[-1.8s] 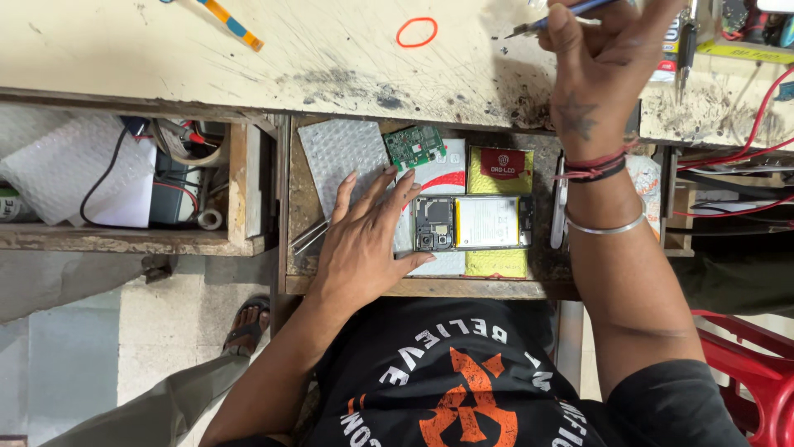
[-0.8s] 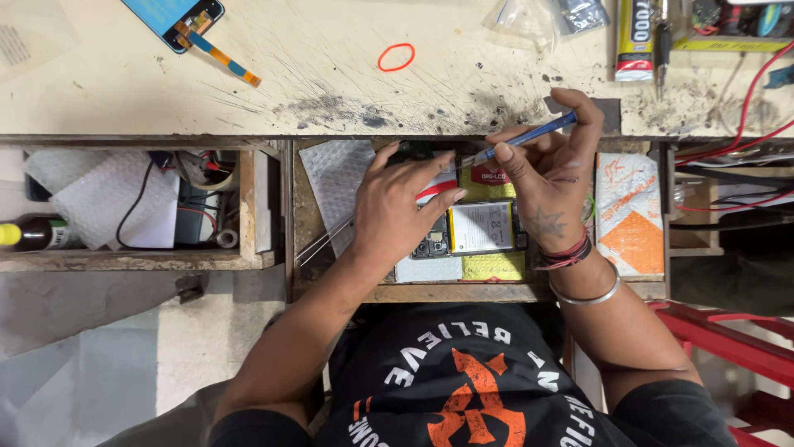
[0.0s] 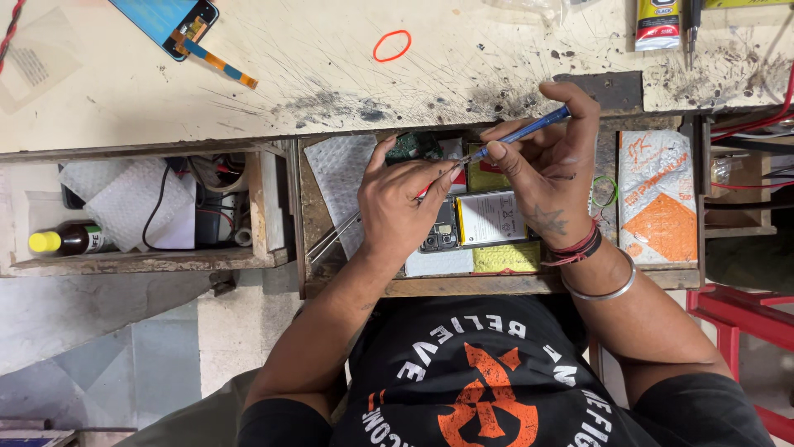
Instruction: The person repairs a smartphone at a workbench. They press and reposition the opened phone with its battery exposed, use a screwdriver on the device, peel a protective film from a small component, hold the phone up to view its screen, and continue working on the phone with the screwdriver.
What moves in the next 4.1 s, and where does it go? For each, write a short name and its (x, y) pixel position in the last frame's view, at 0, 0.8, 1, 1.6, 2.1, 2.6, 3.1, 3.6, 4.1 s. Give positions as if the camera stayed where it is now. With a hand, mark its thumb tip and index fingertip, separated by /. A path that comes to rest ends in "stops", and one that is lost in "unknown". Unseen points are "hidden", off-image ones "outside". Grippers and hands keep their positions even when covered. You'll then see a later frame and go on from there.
blue precision screwdriver: (515, 135) (514, 144) (487, 164) (462, 184) (435, 194) (438, 186) stops
left hand: (453, 171)/(451, 168) (433, 170)/(440, 159) (419, 185)/(425, 175) (426, 192)/(431, 181) stops
right hand: (491, 146)/(543, 98) (488, 158)/(540, 94) (465, 180)/(499, 117) (451, 195)/(463, 145) (440, 202)/(423, 171) (434, 200)/(427, 158) (434, 195)/(426, 156) (433, 197)/(423, 161) (430, 201)/(422, 158)

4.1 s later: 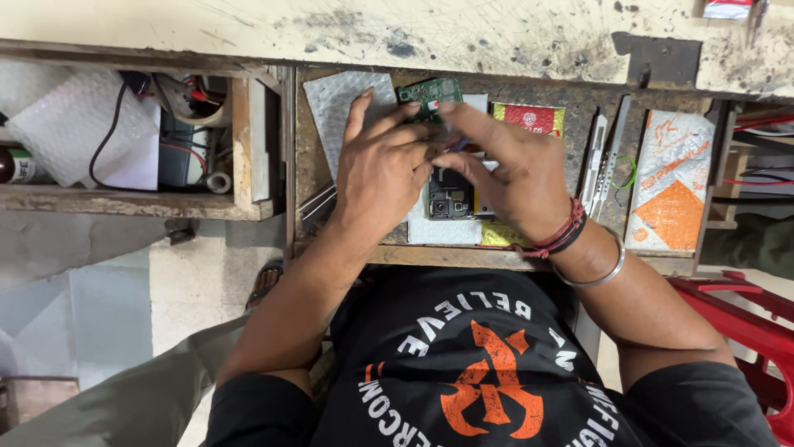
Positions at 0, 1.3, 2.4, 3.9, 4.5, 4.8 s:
blue precision screwdriver: (452, 147) (514, 131) (521, 135) hidden hidden hidden
left hand: (430, 158)/(440, 145) (446, 158)/(438, 152) (455, 169)/(447, 135) (442, 161)/(443, 135) (432, 160)/(439, 135) (432, 160)/(437, 135)
right hand: (442, 163)/(445, 112) (487, 146)/(549, 94) (495, 148)/(563, 97) (454, 213)/(426, 185) (442, 211)/(420, 177) (440, 211)/(418, 181)

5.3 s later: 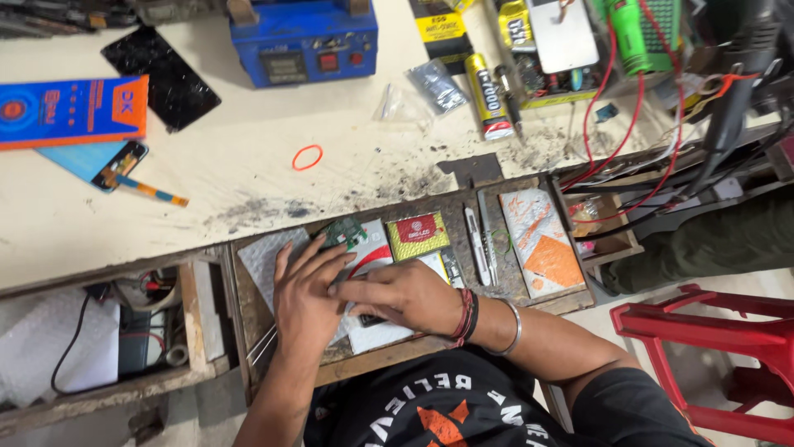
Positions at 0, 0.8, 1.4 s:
left hand: (351, 276)/(352, 256) (352, 276)/(349, 254) (373, 276)/(357, 256)
right hand: (360, 321)/(336, 299) (366, 316)/(331, 303) (424, 133)/(463, 92)

